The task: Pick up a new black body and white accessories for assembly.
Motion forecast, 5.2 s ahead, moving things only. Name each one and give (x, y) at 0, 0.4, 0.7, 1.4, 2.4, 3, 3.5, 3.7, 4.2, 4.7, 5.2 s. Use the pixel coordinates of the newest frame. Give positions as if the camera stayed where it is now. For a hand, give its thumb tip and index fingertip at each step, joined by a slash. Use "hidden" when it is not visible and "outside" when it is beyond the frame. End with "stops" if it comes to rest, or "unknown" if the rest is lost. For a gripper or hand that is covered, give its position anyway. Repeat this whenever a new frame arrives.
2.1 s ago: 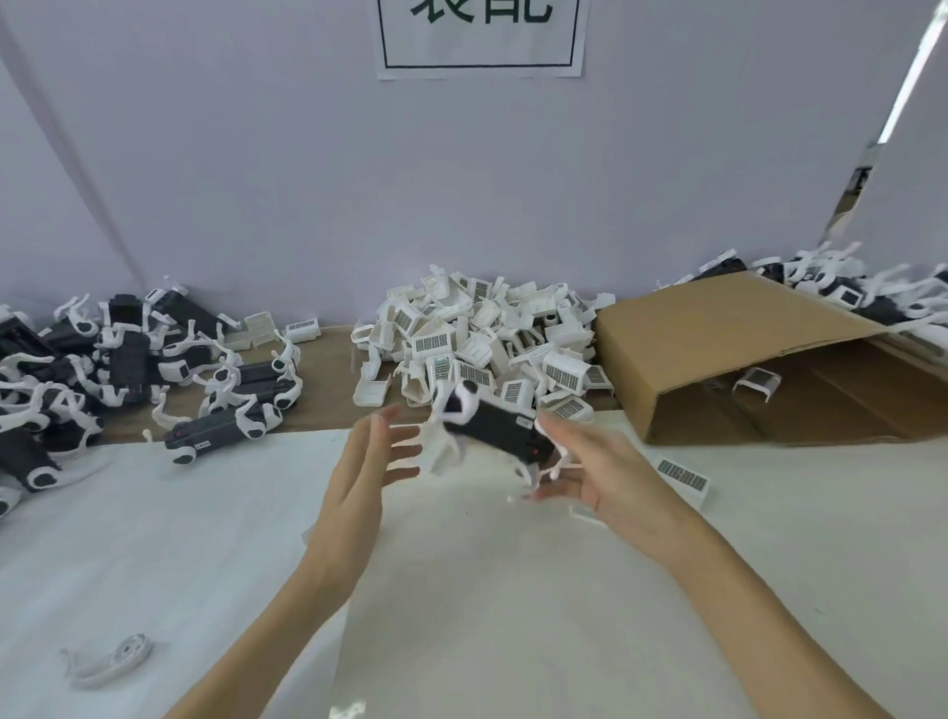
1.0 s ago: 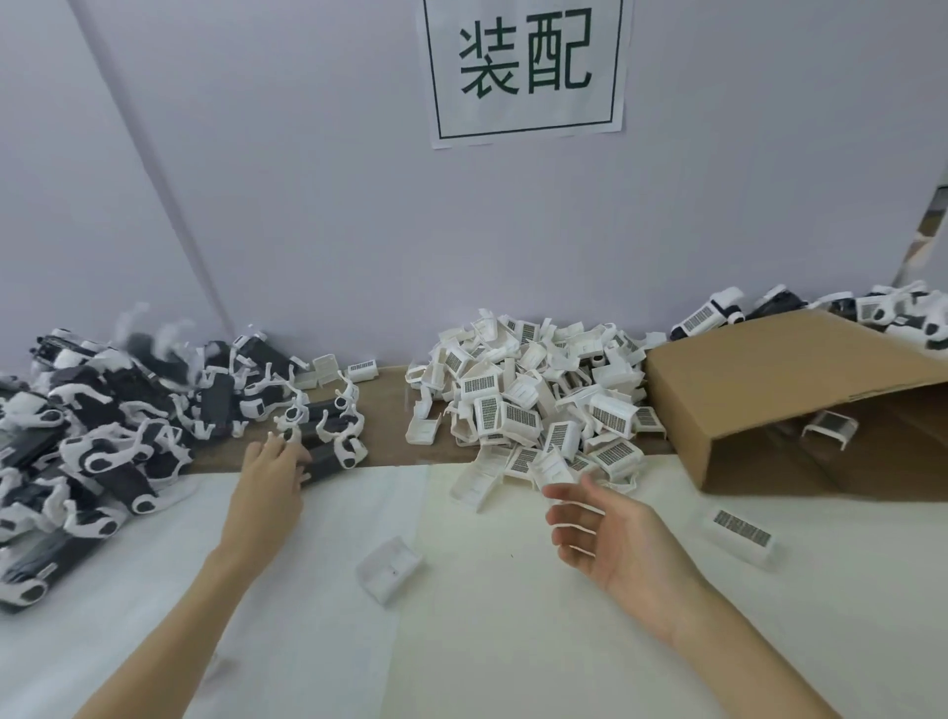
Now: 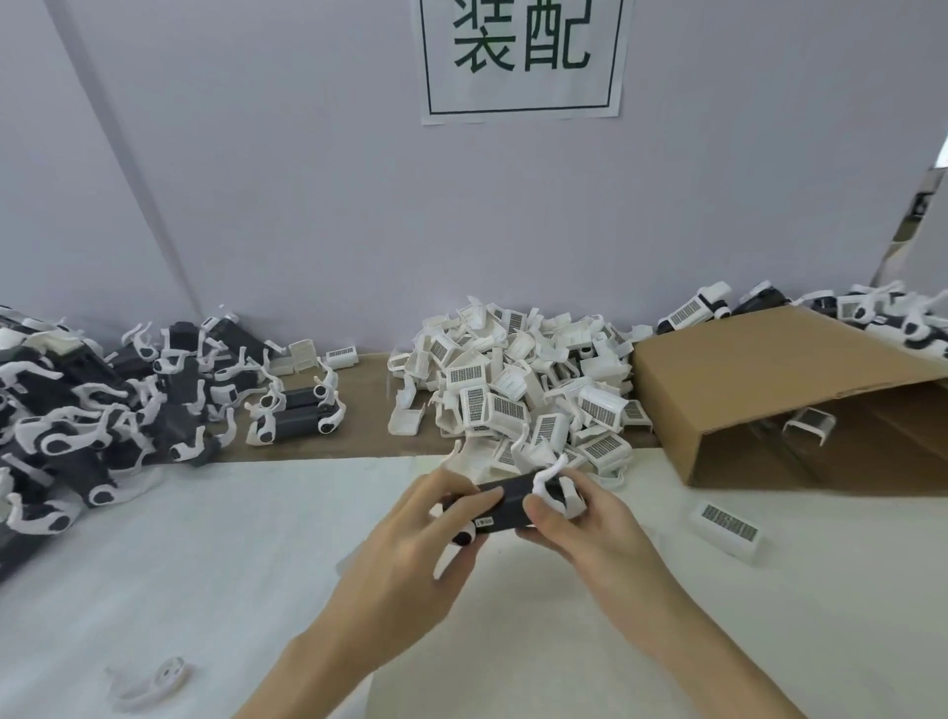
black and white toy robot dog: (508, 503) (505, 497) (501, 496) (494, 513) (535, 505) (502, 527) (486, 493) (507, 500) (488, 500) (479, 513) (481, 534)
left hand: (479, 534)/(496, 488) (476, 499)/(465, 451) (470, 496)/(471, 462) (454, 503)/(470, 486) (510, 553)/(478, 464) (509, 539)/(504, 464) (469, 472)/(470, 456) (458, 470)/(488, 471) (416, 457)/(469, 460) (464, 478)/(457, 509) (436, 467)/(474, 519)
right hand: (515, 495)/(519, 474) (546, 478)/(517, 478) (529, 487)/(530, 474) (526, 505)/(511, 478) (512, 530)/(509, 486) (496, 562)/(481, 494) (525, 495)/(512, 489) (565, 467)/(512, 495) (546, 479)/(509, 492) (527, 488)/(505, 512) (526, 497)/(493, 512)

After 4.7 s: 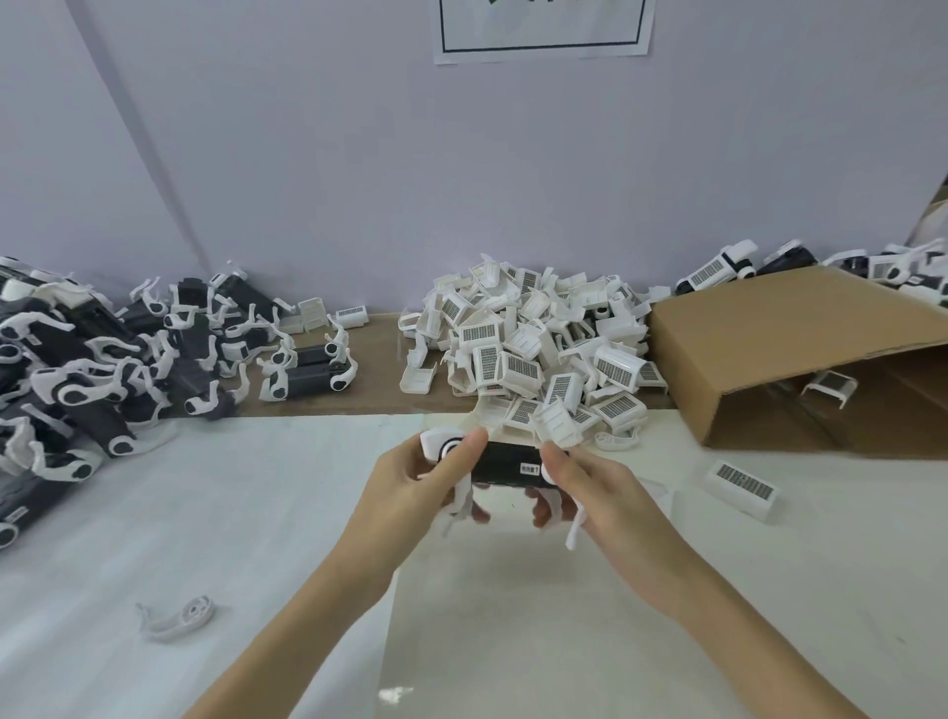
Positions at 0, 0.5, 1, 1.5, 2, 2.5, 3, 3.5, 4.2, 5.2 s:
black and white toy robot dog: (501, 463) (502, 483) (503, 475) (503, 452) (489, 454) (459, 454) (467, 457) (482, 473) (502, 488) (509, 482)
white cover with black grille: (560, 426) (560, 426) (560, 426) hidden hidden hidden (559, 442) (565, 424) (549, 450) (510, 462)
left hand: (483, 431)/(473, 463) (452, 421)/(489, 474) (479, 445)/(474, 450) (396, 386)/(467, 405) (460, 451)/(465, 421) (473, 491)/(431, 426) (478, 486)/(436, 434) (487, 502)/(450, 441) (511, 517)/(477, 454) (495, 485)/(498, 444)
right hand: (547, 442)/(521, 467) (543, 453)/(509, 467) (549, 434)/(515, 473) (532, 513)/(525, 416) (525, 478)/(547, 404) (527, 489)/(546, 395) (587, 450)/(573, 434) (579, 436)/(580, 435) (537, 452)/(541, 441) (512, 511)/(522, 455)

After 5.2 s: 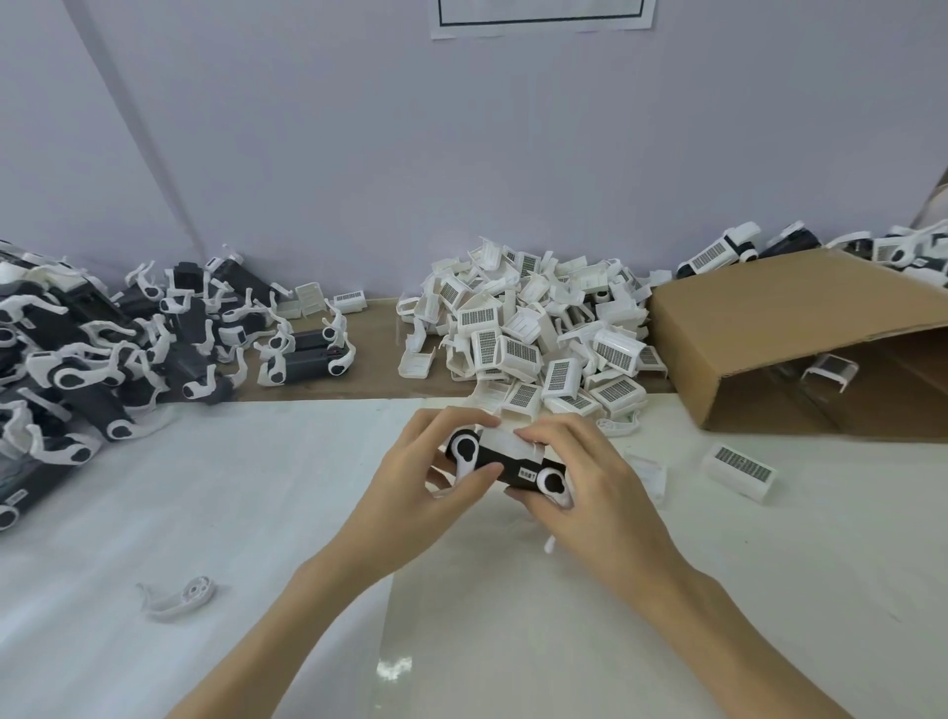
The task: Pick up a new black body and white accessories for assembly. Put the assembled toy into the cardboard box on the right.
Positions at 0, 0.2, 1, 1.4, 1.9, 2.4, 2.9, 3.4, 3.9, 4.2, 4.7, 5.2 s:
black and white toy robot dog: (507, 464) (506, 465) (499, 454) (501, 461) (504, 474) (501, 446) (502, 460) (509, 454) (516, 457) (502, 441) (722, 222) (916, 243)
white cover with black grille: (508, 445) (508, 446) (507, 463) (509, 470) (512, 483) (509, 440) (514, 450) (522, 448) (533, 449) (510, 436) (694, 348) (916, 243)
left hand: (493, 467)/(495, 426) (494, 467)/(491, 431) (501, 473)/(481, 420) (495, 462)/(480, 436) (503, 485)/(484, 446) (488, 428)/(472, 440) (497, 438)/(488, 444) (492, 452)/(482, 421) (483, 414)/(506, 420) (471, 424)/(480, 431) (422, 393)/(459, 391) (415, 403)/(410, 390)
right hand: (509, 492)/(519, 437) (507, 492)/(519, 442) (502, 488)/(516, 432) (502, 478)/(508, 433) (498, 510)/(494, 428) (509, 481)/(511, 415) (510, 488)/(500, 431) (520, 481)/(519, 425) (522, 481)/(504, 423) (518, 466)/(510, 427) (762, 245)/(690, 261) (608, 389)/(564, 409)

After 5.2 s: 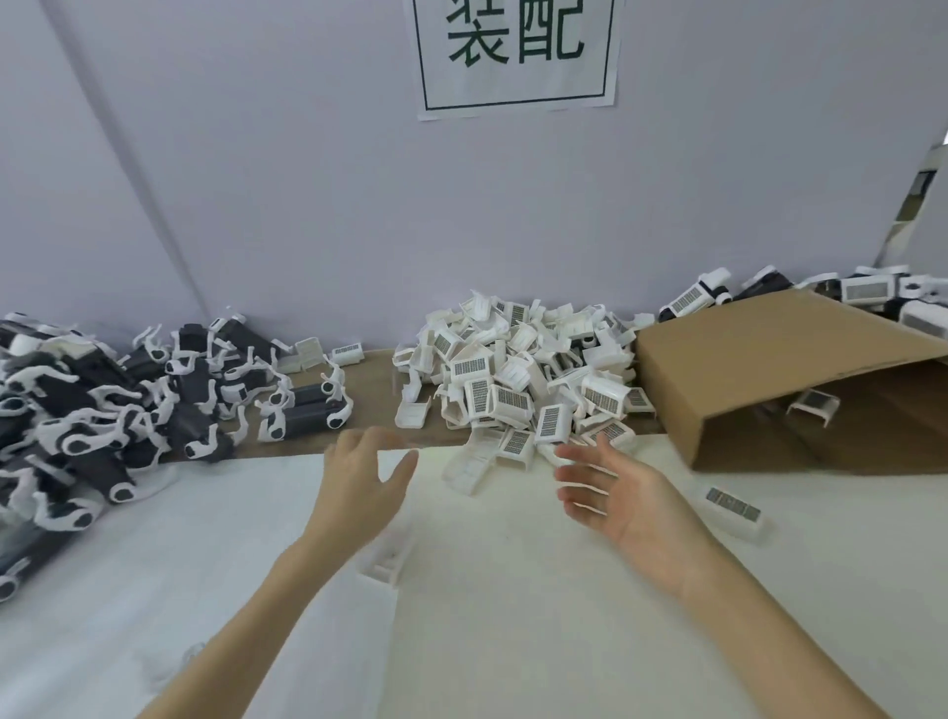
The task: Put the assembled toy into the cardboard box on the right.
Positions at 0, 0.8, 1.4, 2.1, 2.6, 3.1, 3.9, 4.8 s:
black and white toy robot dog: (307, 420) (482, 438) (512, 495) (499, 505) (495, 512) (490, 499) (506, 500) (504, 506)
left hand: (410, 456)/(405, 443) (470, 455)/(490, 434) (505, 502)/(513, 456) (465, 463)/(486, 485) (437, 452)/(497, 493) (481, 480)/(461, 449) (465, 460)/(492, 458) (493, 526)/(479, 464)
right hand: (593, 437)/(553, 457) (535, 480)/(552, 427) (524, 494)/(542, 446) (526, 476)/(529, 456) (532, 522)/(518, 440) (540, 481)/(508, 479) (522, 526)/(513, 457) (567, 445)/(527, 479)

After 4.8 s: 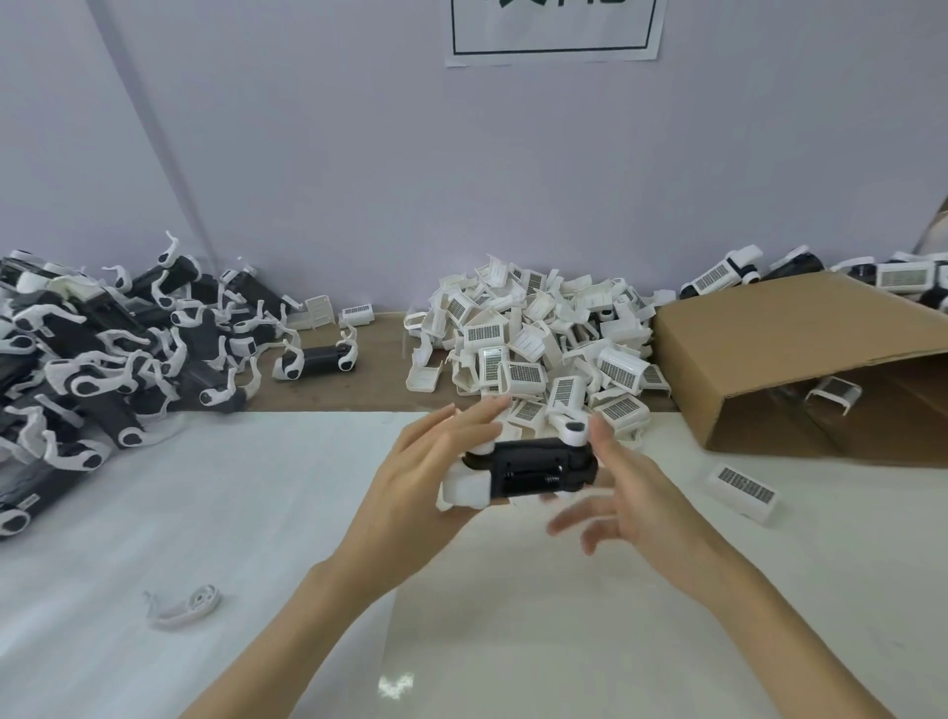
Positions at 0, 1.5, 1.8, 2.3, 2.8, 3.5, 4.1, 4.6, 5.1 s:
black and white toy robot dog: (524, 468) (515, 463) (469, 438) (486, 444) (495, 449) (438, 416) (502, 459) (521, 481) (522, 485)
white cover with black grille: hidden hidden hidden hidden hidden (629, 481) (591, 450) (563, 443) (531, 466)
left hand: (505, 490)/(496, 426) (516, 501)/(492, 440) (459, 451)/(455, 436) (477, 486)/(465, 413) (485, 474)/(478, 423) (408, 402)/(439, 429) (472, 426)/(475, 454) (511, 452)/(497, 452) (504, 463)/(503, 431)
right hand: (588, 413)/(542, 446) (595, 416)/(543, 457) (523, 463)/(523, 412) (523, 481)/(536, 408) (535, 477)/(547, 400) (600, 489)/(644, 447) (608, 441)/(579, 414) (552, 456)/(547, 417) (518, 503)/(512, 434)

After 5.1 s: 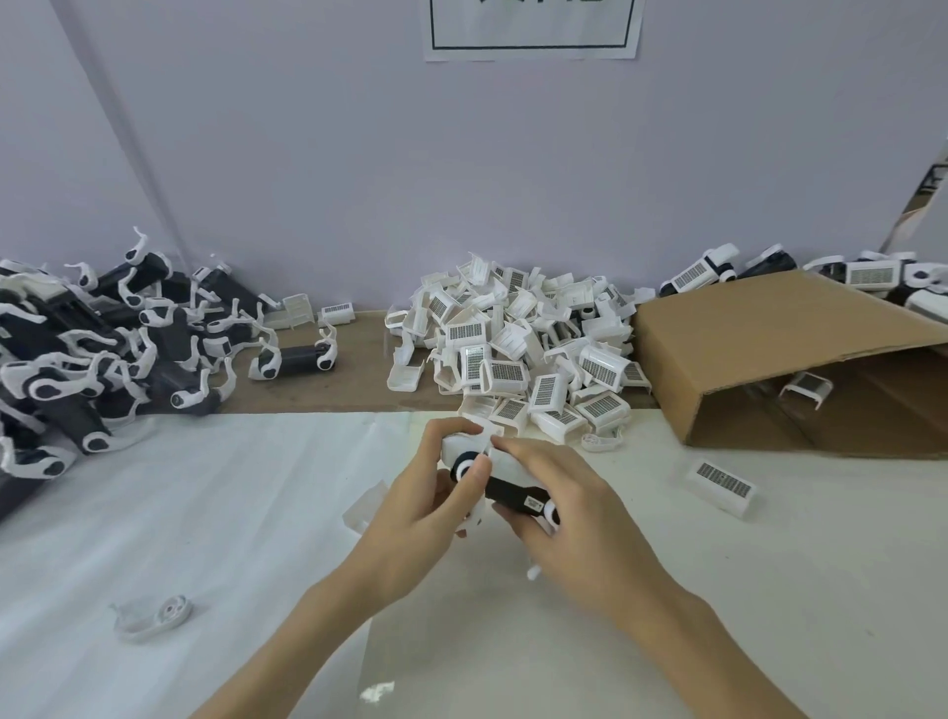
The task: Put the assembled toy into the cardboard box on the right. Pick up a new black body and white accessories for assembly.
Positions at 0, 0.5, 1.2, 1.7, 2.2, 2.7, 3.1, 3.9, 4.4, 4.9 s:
black and white toy robot dog: (504, 485) (500, 476) (493, 461) (489, 470) (491, 483) (502, 480) (490, 475) hidden hidden hidden
black and white toy robot dog: (295, 360) (295, 360) (295, 360) (295, 360) (295, 360) (295, 360) (295, 360) (295, 360) (333, 361) (502, 457)
white cover with black grille: (512, 465) (501, 462) (502, 472) (497, 477) (498, 478) (514, 474) (504, 468) hidden hidden hidden
left hand: (485, 463)/(484, 430) (498, 484)/(487, 441) (493, 466)/(467, 411) (479, 454)/(461, 442) (477, 442)/(475, 451) (486, 447)/(450, 476) (484, 447)/(466, 447) (376, 401)/(372, 384) (373, 363)/(363, 347) (464, 459)/(452, 410)
right hand: (500, 502)/(494, 434) (496, 495)/(505, 443) (503, 492)/(508, 449) (507, 482)/(508, 471) (510, 463)/(519, 504) (495, 506)/(496, 469) (504, 498)/(495, 469) (596, 402)/(550, 422) (564, 418)/(520, 444) (530, 432)/(486, 448)

